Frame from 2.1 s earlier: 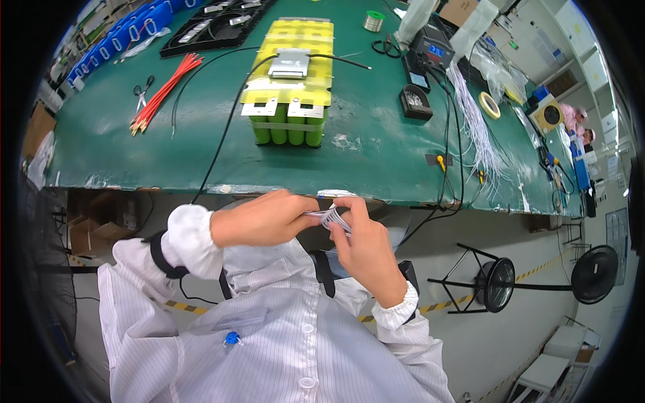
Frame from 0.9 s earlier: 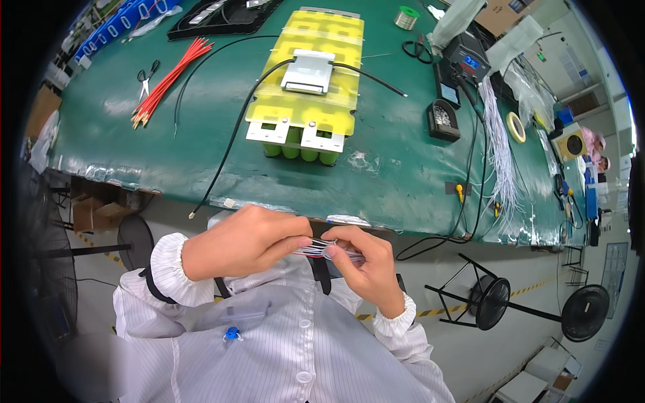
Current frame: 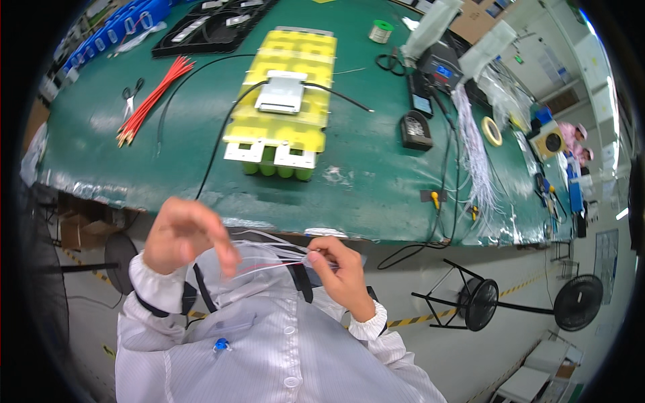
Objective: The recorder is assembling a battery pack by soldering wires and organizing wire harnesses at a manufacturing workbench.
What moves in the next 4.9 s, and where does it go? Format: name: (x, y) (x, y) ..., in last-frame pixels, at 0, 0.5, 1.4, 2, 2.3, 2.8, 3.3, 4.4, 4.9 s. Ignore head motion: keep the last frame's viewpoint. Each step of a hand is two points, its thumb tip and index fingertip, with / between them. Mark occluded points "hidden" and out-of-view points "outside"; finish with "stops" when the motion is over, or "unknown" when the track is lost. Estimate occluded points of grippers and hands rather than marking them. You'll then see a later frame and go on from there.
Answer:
white wire harness with connector: (292, 256) (273, 245) (300, 239) (292, 227) (289, 222) (233, 232) stops
black soldering iron: (435, 96) (435, 96) (445, 106) (495, 134) (353, 151) (342, 157) stops
left hand: (179, 255)/(219, 232) (241, 194)/(257, 180) (287, 192)/(301, 201) (285, 182)/(301, 200) (284, 177)/(297, 199) (287, 179)/(297, 198) (287, 180)/(293, 199) (288, 179)/(297, 197) (288, 178)/(299, 193)
right hand: (311, 255)/(313, 251) (293, 260)/(293, 240) (461, 109)/(459, 112) (536, 179)/(522, 152) (412, 161)/(417, 153) (385, 160)/(394, 153) stops

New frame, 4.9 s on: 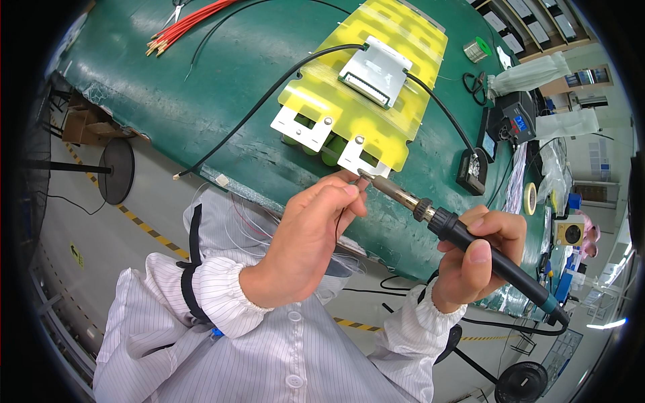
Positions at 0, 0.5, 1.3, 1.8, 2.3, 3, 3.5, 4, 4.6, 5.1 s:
white wire harness with connector: (254, 228) (254, 228) (254, 227) (254, 227) (338, 257) (305, 238) stops
black soldering iron: (453, 230) (455, 233) (494, 239) (511, 248) (522, 247) (492, 235) (450, 235) (449, 237) (448, 239) (539, 240)
left hand: (347, 184)/(354, 209) (349, 188)/(359, 213) (347, 185)/(356, 212) (346, 186)/(354, 213) (343, 187)/(345, 212) (318, 236)/(327, 200) (343, 166)/(350, 159) (342, 165)/(350, 160) (263, 208)/(277, 212) (274, 225)/(294, 199)
right hand: (484, 244)/(481, 221) (482, 245)/(481, 222) (534, 269)/(525, 246) (539, 282)/(531, 255) (518, 263)/(521, 247) (483, 226)/(488, 217) (432, 245)/(445, 232) unknown

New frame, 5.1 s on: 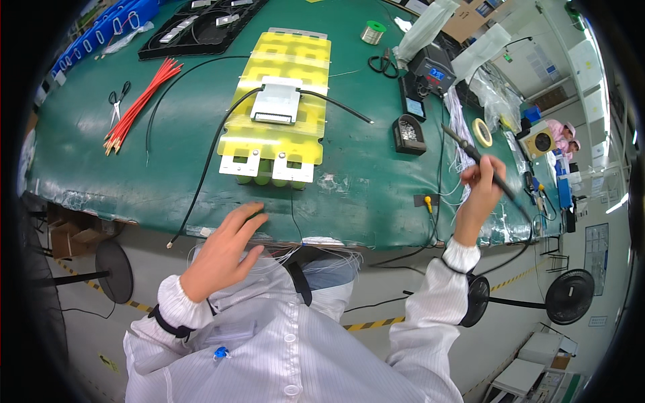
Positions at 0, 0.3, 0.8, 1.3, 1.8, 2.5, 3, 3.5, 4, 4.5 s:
black soldering iron: (478, 159) (472, 117) (464, 106) (467, 112) (466, 115) (459, 106) (436, 103) stops
left hand: (259, 250)/(265, 223) (263, 259)/(268, 246) (240, 190)/(241, 177) (268, 170)/(283, 158) (255, 160)/(271, 141) (153, 163)/(155, 162) (166, 182)/(168, 177) (178, 189)/(179, 185) (168, 219)/(169, 209) (285, 276)/(286, 257)
right hand: (486, 158)/(483, 157) (476, 112)/(475, 114) (467, 103)/(467, 105) (471, 110)/(470, 111) (473, 114)/(472, 115) (446, 97)/(447, 98) (437, 104)/(428, 103) (393, 162)/(388, 150) (344, 215)/(354, 210) (313, 265)/(314, 246)

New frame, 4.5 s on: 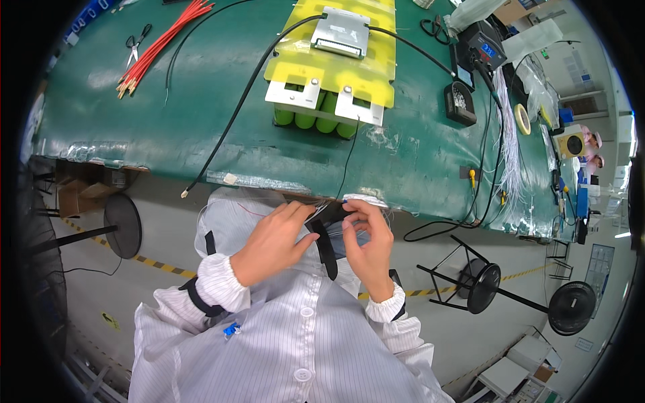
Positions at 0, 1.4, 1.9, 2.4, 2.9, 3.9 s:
white wire harness with connector: (321, 210) (325, 271) (324, 237) (305, 256) (227, 232) (198, 205)
yellow and green battery pack: (335, 58) (335, 58) (335, 58) (335, 58) (335, 58) (367, 66)
left hand: (314, 235)/(318, 214) (191, 224)/(186, 219) (237, 239)/(209, 226) (287, 305)/(258, 279) (202, 302)/(186, 294) (325, 155)/(322, 156)
right hand: (348, 225)/(351, 204) (338, 262)/(327, 255) (325, 235)/(325, 226) (289, 239)/(285, 208) (257, 232)/(252, 199) (410, 19)/(386, 17)

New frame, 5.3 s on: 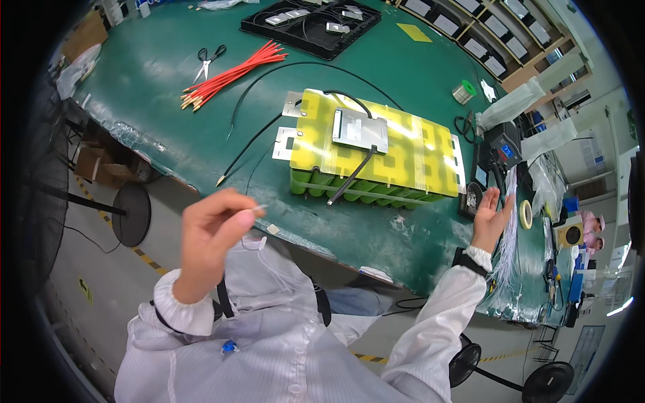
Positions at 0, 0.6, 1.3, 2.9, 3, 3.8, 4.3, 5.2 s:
white wire harness with connector: (258, 242) (251, 232) (268, 231) (258, 226) stops
black soldering iron: (498, 175) (539, 240) (422, 240) (380, 213) (380, 213) (377, 209) (373, 211) (394, 214)
left hand: (247, 217)/(254, 219) (324, 203)/(329, 204) (343, 260)/(340, 258) (338, 184)/(340, 189) (337, 185)/(339, 189) (329, 183)/(337, 182) (330, 184)/(336, 177) (333, 183)/(335, 182)
right hand: (511, 198)/(501, 191) (545, 266)/(547, 245) (370, 268)/(417, 257) (422, 244)/(432, 218) (421, 243)/(431, 218) (423, 233)/(427, 207) (420, 239)/(422, 212) (450, 248)/(448, 214)

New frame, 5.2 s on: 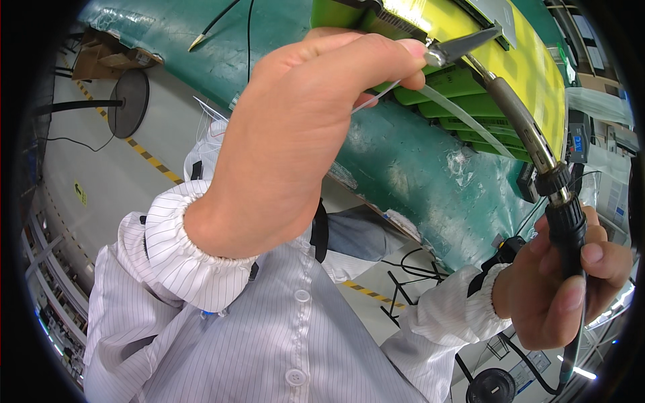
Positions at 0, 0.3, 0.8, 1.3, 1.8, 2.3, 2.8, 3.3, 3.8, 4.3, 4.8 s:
white wire harness with connector: (214, 115) (213, 113) (213, 113) (255, 143) (269, 138) (242, 195) (282, 203) (280, 215) (262, 203) (293, 188) (288, 169)
black soldering iron: (562, 210) (568, 228) (583, 257) (557, 262) (507, 295) (424, 339) (391, 300) (447, 289) (464, 279) (541, 299) (568, 249)
left hand: (415, 57)/(412, 61) (413, 57)/(414, 59) (409, 61)/(405, 66) (211, 107)/(217, 71) (243, 155)/(243, 139) (210, 257)/(216, 254) (242, 326)/(257, 328) (123, 338)/(138, 344) (40, 221)/(44, 204) (448, 251)/(461, 245) (456, 127)/(459, 126)
right hand: (571, 307)/(594, 243) (567, 321)/(594, 263) (575, 317)/(590, 281) (543, 315)/(552, 280) (476, 295)/(513, 296) (354, 310)/(459, 324) (303, 229)/(422, 273) (376, 234)/(476, 272) (398, 235)/(486, 264) (506, 322)/(528, 306) (571, 301)/(573, 259)

